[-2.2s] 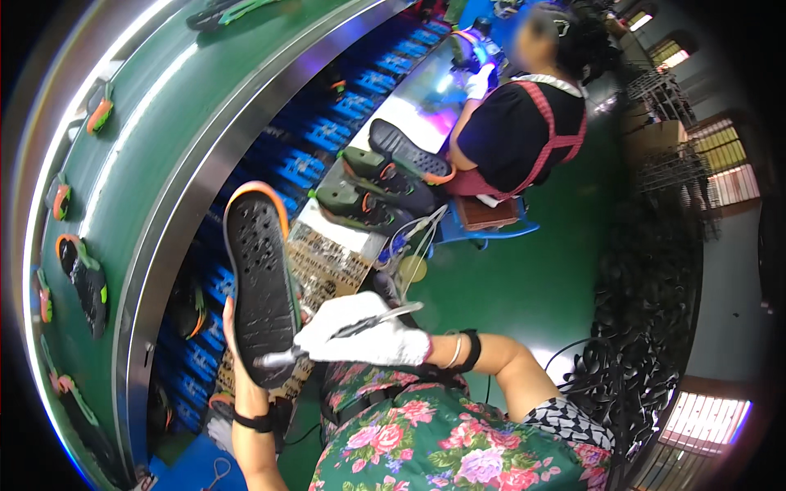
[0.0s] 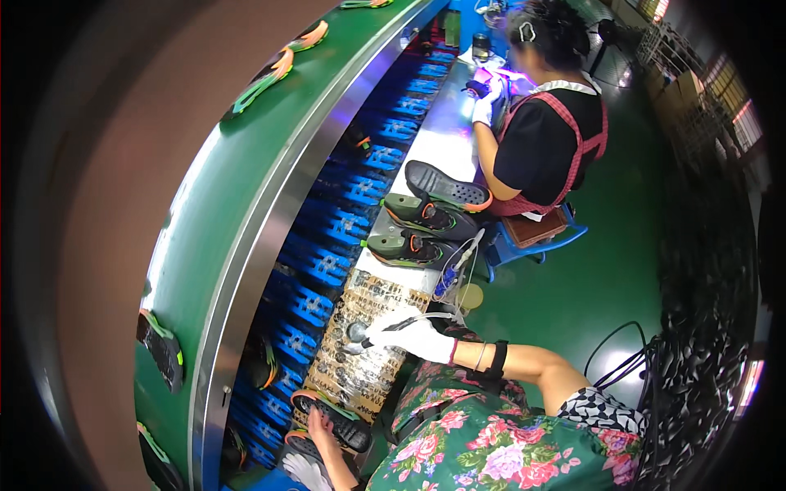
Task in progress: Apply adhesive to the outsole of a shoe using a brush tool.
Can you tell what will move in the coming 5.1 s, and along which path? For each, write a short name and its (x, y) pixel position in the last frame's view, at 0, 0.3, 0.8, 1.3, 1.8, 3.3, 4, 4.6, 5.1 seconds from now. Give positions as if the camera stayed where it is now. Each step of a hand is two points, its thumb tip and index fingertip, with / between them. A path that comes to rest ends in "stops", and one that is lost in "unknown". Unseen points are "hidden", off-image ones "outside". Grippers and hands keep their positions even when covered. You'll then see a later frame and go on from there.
black shoe sole with orange and green trim: (334, 420) (328, 398) stops
black shoe sole with orange and green trim: (258, 83) (258, 83) (258, 83) (247, 82) (241, 88) (186, 252) (211, 337) (307, 331) (319, 334)
glue brush with feed tube: (378, 336) (390, 313) (375, 300) (376, 293) (373, 294) (375, 301) (373, 292) (343, 303) (319, 319)
left hand: (314, 411)/(312, 407) (271, 323)/(270, 307) (268, 137)/(260, 120) (288, 96)/(264, 61) (260, 92)/(252, 98) (178, 274)/(170, 267) (210, 347)/(215, 328) (278, 362)/(311, 323) (287, 360)/(304, 319)
right hand: (376, 342)/(369, 337) (389, 316)/(383, 310) (370, 301)/(362, 300) (373, 293)/(365, 295) (369, 299)/(361, 298) (371, 312)/(364, 310) (370, 294)/(363, 290) (359, 310)/(345, 293) (340, 327)/(328, 323)

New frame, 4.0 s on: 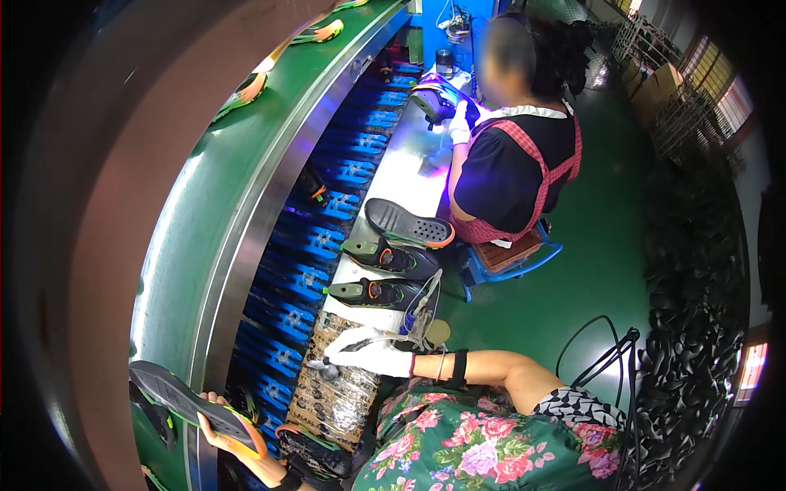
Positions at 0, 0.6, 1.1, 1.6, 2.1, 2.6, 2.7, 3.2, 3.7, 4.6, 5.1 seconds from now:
black shoe sole with orange and green trim: (196, 408) (285, 395) (297, 397) (298, 386) (283, 390) (288, 388) (287, 390) (294, 394) (277, 395) (261, 398) (255, 395)
glue brush with feed tube: (338, 356) (302, 382) (284, 394) (268, 381) (272, 409) (278, 404) (283, 418) (290, 398) (304, 424) (313, 418) (316, 420)
left hand: (198, 413)/(200, 394) (259, 421)/(285, 383) (267, 417)/(278, 380) (276, 411)/(305, 369) (278, 419)/(313, 375) (283, 419)/(308, 383) (281, 418)/(314, 382) (284, 412)/(311, 383) (266, 413)/(311, 386) (244, 421)/(282, 386) (257, 413)/(278, 383)
right hand: (334, 359)/(329, 354) (317, 388)/(303, 374) (303, 401)/(292, 399) (304, 406)/(290, 403) (302, 412)/(286, 408) (306, 418)/(284, 417) (308, 426)/(288, 425) (315, 412)/(297, 409) (327, 432)/(310, 428) (333, 426)/(320, 423) (333, 427)/(322, 422)

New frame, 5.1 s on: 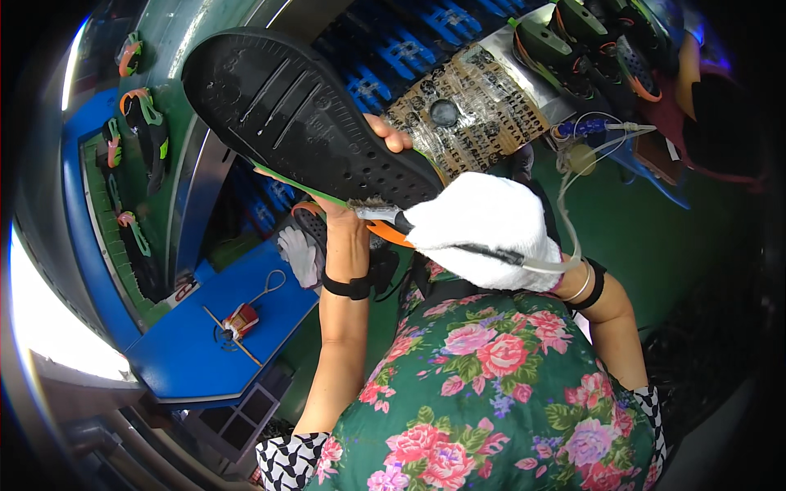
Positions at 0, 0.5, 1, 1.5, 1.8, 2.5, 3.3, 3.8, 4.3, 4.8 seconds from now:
black shoe sole with orange and green trim: (312, 133) (301, 125) (293, 123) (277, 125) (273, 126) (271, 116) (264, 150) (270, 145) stops
glue brush with feed tube: (408, 222) (425, 207) (421, 219) (434, 210) (429, 219) (400, 237) (429, 235) (421, 244) (418, 247) (429, 250)
left hand: (298, 168)/(369, 122) (255, 162)/(359, 115) (258, 163)/(354, 115) (269, 170)/(349, 111) (271, 180)/(346, 113) (268, 161)/(344, 95) (276, 162)/(320, 128) (289, 167)/(330, 125) (294, 171)/(341, 124) (297, 161)/(346, 134)
right hand: (430, 247)/(421, 235) (445, 224)/(440, 208) (446, 242)/(438, 233) (456, 227)/(450, 213) (454, 241)/(448, 229) (430, 275)/(412, 270) (454, 273)/(437, 270) (454, 286)/(427, 280) (448, 287)/(429, 283) (456, 271)/(444, 262)

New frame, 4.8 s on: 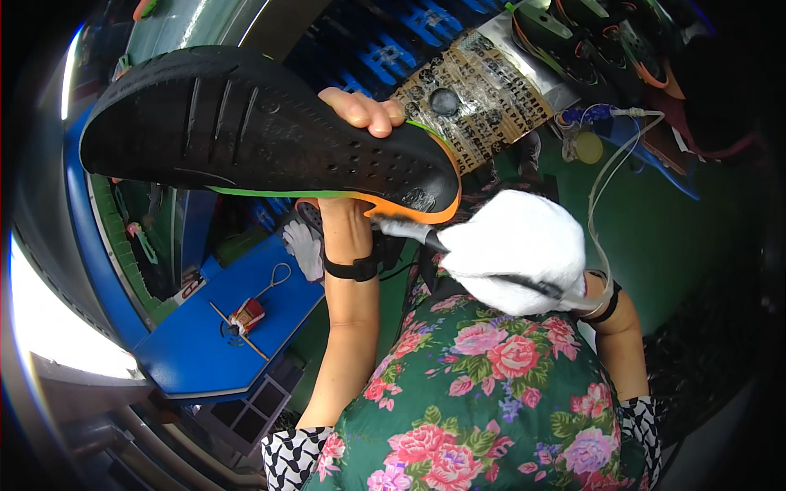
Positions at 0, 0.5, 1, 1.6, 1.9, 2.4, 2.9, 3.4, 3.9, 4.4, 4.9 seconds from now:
black shoe sole with orange and green trim: (270, 133) (279, 125) (284, 117) (300, 99) (300, 92) (300, 94) (316, 88) (355, 90) (413, 104) (452, 111) (458, 114)
glue brush with feed tube: (435, 239) (441, 234) (457, 213) (443, 220) (450, 216) (446, 219) (455, 204) (444, 252) (453, 205) (451, 246) (453, 210)
left hand: (297, 149)/(347, 120) (310, 147)/(354, 118) (314, 138)/(366, 113) (344, 130)/(395, 114) (343, 121)/(397, 103) (287, 137)/(380, 92) (281, 131)/(388, 84) (297, 102)/(399, 75) (292, 79)/(446, 49) (363, 66)/(454, 80) (416, 64)/(462, 100)
right hand: (463, 260)/(450, 251) (473, 261)/(465, 252) (480, 234)/(480, 227) (466, 249)/(457, 243) (470, 247)/(464, 239) (468, 251)/(459, 242) (475, 228)/(471, 222) (473, 261)/(459, 252) (472, 235)/(460, 227) (479, 259)/(467, 255) (479, 238)/(467, 231)

